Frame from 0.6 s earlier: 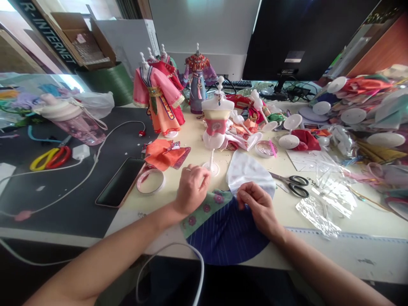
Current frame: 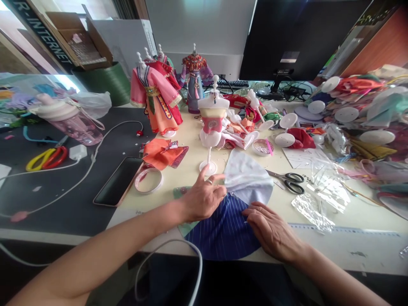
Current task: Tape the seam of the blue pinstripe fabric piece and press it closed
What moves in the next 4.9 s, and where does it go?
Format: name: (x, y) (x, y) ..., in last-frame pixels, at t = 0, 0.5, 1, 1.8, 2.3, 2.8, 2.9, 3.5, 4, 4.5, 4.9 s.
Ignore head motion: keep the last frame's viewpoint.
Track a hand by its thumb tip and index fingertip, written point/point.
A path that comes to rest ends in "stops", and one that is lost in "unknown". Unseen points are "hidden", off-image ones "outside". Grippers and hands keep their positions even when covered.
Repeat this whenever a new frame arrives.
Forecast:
blue pinstripe fabric with pale blue and green floral panels: (225, 223) (228, 228) (232, 227) stops
left hand: (220, 195)/(225, 198) (213, 197)/(221, 198) (221, 201)/(224, 204) (223, 203)/(226, 206) stops
right hand: (255, 223)/(247, 225) (276, 255)/(264, 254) (262, 226)/(256, 229) (239, 193)/(236, 196) (236, 192)/(232, 195) (236, 196)/(233, 198) (236, 196)/(233, 199) (236, 191)/(233, 193) (236, 194)/(232, 197) stops

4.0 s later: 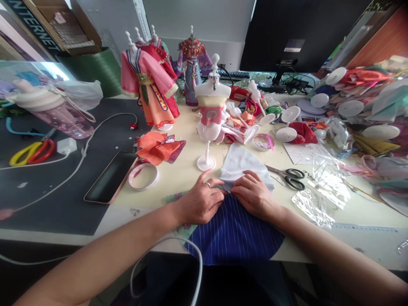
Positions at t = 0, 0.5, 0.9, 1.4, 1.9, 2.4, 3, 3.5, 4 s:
left hand: (220, 200)/(223, 204) (220, 200)/(223, 204) (220, 201)/(223, 205) (221, 202)/(223, 205) (220, 202)/(224, 205) (221, 201)/(225, 204) (226, 202)/(228, 205) (228, 209)/(231, 212) (228, 210)/(231, 212)
right hand: (235, 191)/(231, 194) (235, 191)/(231, 195) (235, 192)/(232, 196) (241, 199)/(235, 198) (249, 201)/(242, 196) (249, 202)/(241, 199) (248, 198)/(239, 201) (250, 201)/(244, 204) (248, 202)/(245, 205)

